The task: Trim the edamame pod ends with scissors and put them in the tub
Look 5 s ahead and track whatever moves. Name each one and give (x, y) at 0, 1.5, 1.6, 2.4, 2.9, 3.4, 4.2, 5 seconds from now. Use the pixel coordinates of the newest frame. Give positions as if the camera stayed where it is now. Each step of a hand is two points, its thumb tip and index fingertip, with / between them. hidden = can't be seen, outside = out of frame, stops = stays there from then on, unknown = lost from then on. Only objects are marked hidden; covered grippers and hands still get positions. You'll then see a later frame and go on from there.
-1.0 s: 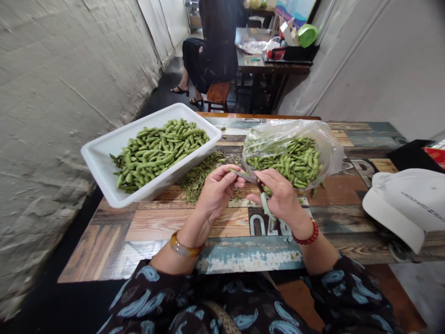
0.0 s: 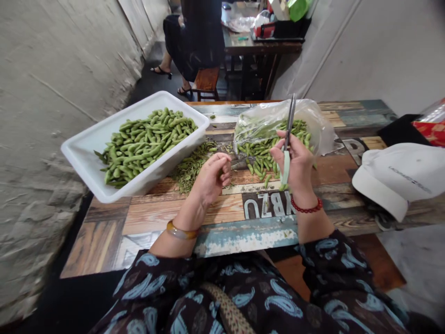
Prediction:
scissors with pale green handles: (287, 145) (264, 159) (263, 160) (256, 167) (250, 171) (249, 172) (255, 168) (248, 173)
left hand: (230, 160)/(230, 163) (236, 165)/(234, 165) (235, 164)/(235, 166) (235, 164)/(236, 163) (237, 167)/(238, 171) (239, 171)/(236, 175) (226, 162)/(223, 162) (225, 160)/(222, 160)
right hand: (272, 148)/(277, 133) (250, 167)/(252, 150) (249, 168)/(251, 151) (243, 176)/(244, 157) (241, 185)/(239, 165) (243, 186)/(239, 168) (242, 178)/(243, 159) (240, 188)/(238, 169)

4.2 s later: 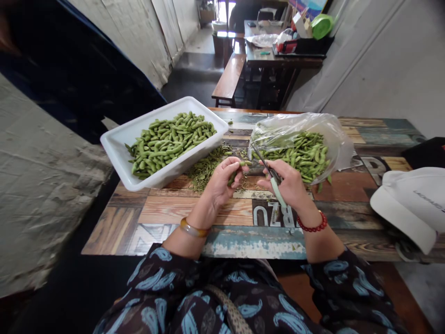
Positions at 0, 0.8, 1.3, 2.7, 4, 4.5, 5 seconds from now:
scissors with pale green handles: (270, 173) (261, 178) (262, 176) (294, 157) (270, 173) stops
small handful of edamame pods: (237, 170) (236, 169) (241, 173) hidden (247, 163) (243, 167) (242, 167)
left hand: (243, 164)/(239, 164) (242, 163)/(238, 163) (248, 166)/(243, 168) (266, 182)/(270, 179) (256, 165)/(254, 164) (259, 168)/(257, 166) (258, 167)/(256, 167)
right hand: (256, 182)/(259, 164) (252, 192)/(253, 173) (253, 187)/(254, 171) (278, 161)/(282, 147) (259, 185)/(260, 163) stops

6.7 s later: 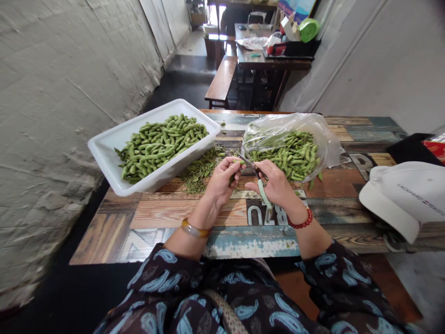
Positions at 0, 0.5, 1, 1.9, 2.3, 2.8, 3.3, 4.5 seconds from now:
scissors with pale green handles: (257, 173) (266, 170) (288, 155) (282, 158) (266, 174) (260, 174) stops
small handful of edamame pods: (236, 169) (234, 169) (260, 183) (249, 174) (241, 165) (236, 168) (236, 169) (233, 164)
left hand: (244, 163)/(238, 163) (238, 162)/(236, 161) (271, 185)/(271, 188) (260, 178)/(256, 178) (251, 167)/(248, 163) (250, 168)/(248, 166) (251, 167)/(249, 167) (238, 158)/(230, 160)
right hand: (245, 186)/(250, 167) (254, 176)/(257, 160) (273, 158)/(277, 146) (267, 163)/(271, 150) (254, 182)/(255, 162) (250, 190)/(250, 166) (249, 189)/(249, 169) (246, 185)/(246, 167)

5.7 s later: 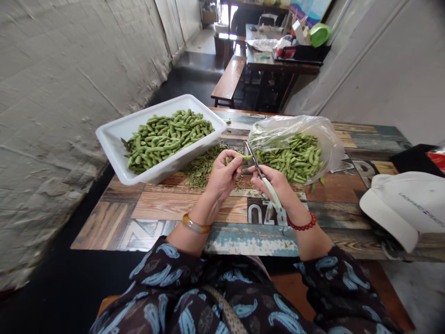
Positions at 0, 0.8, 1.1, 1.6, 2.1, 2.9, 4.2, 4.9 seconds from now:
scissors with pale green handles: (260, 173) (277, 164) (281, 164) (294, 154) (278, 161) (291, 160) (330, 149) (302, 152)
clear plastic bag of edamame: (294, 148) (294, 148) (294, 148) (294, 148) (294, 148) (294, 148) (294, 139) (272, 150)
small handful of edamame pods: (238, 160) (204, 133) hidden hidden hidden hidden hidden hidden
left hand: (247, 157)/(238, 158) (221, 124)/(216, 135) (197, 110)/(193, 102) (267, 175)/(266, 170) (261, 172)/(259, 173) (257, 171)/(257, 166) (318, 115)/(315, 120) (279, 144)/(279, 145)
right hand: (250, 179)/(248, 174) (267, 167)/(263, 160) (271, 166)/(267, 158) (287, 155)/(281, 149) (265, 166)/(264, 156) (276, 166)/(281, 147) (320, 151)/(326, 144) (294, 158)/(298, 150)

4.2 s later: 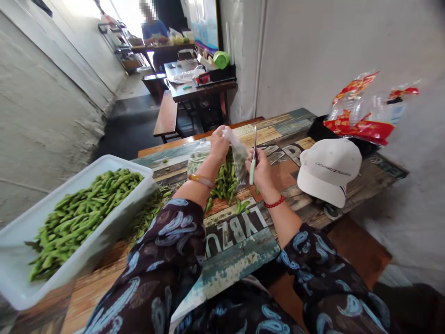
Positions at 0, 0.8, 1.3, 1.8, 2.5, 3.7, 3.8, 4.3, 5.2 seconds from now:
scissors with pale green handles: (254, 157) (231, 171) (222, 168) (223, 166) (245, 164) (236, 201) (240, 200) (225, 196) (231, 172)
clear plastic bag of edamame: (221, 161) (205, 181) (206, 176) (210, 176) (215, 171) stops
left hand: (231, 134)/(229, 140) (205, 175)/(206, 175) (195, 177)/(192, 174) unknown
right hand: (247, 162)/(249, 154) (227, 178)/(227, 170) (218, 175)/(221, 166) (219, 169)/(217, 162) (246, 172)/(243, 160) (222, 208)/(231, 198) (226, 206)/(234, 196) (211, 201)/(218, 189) (220, 180)/(220, 165)

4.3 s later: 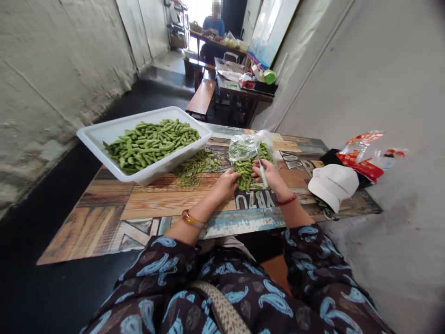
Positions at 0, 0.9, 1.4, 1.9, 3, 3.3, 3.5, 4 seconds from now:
scissors with pale green handles: (261, 168) (272, 152) (280, 149) (261, 162) (240, 201) (237, 164) (245, 170) (255, 176)
pile of snipped pod ends: (197, 166) (197, 166) (197, 166) (197, 166) (197, 166) (211, 159) (219, 156) (225, 158)
left hand: (235, 183)/(242, 178) (236, 158)/(238, 156) (245, 182)/(249, 177) (238, 168)/(240, 171) (186, 180)/(187, 182) (208, 164)/(211, 167) (190, 167)/(192, 168) (202, 168)/(204, 170)
right hand: (252, 167)/(254, 163) (264, 154)/(264, 145) (270, 151)/(273, 143) (252, 165)/(254, 156) (235, 194)/(227, 203) (232, 159)/(228, 163) (238, 167)/(233, 170) (248, 176)/(242, 178)

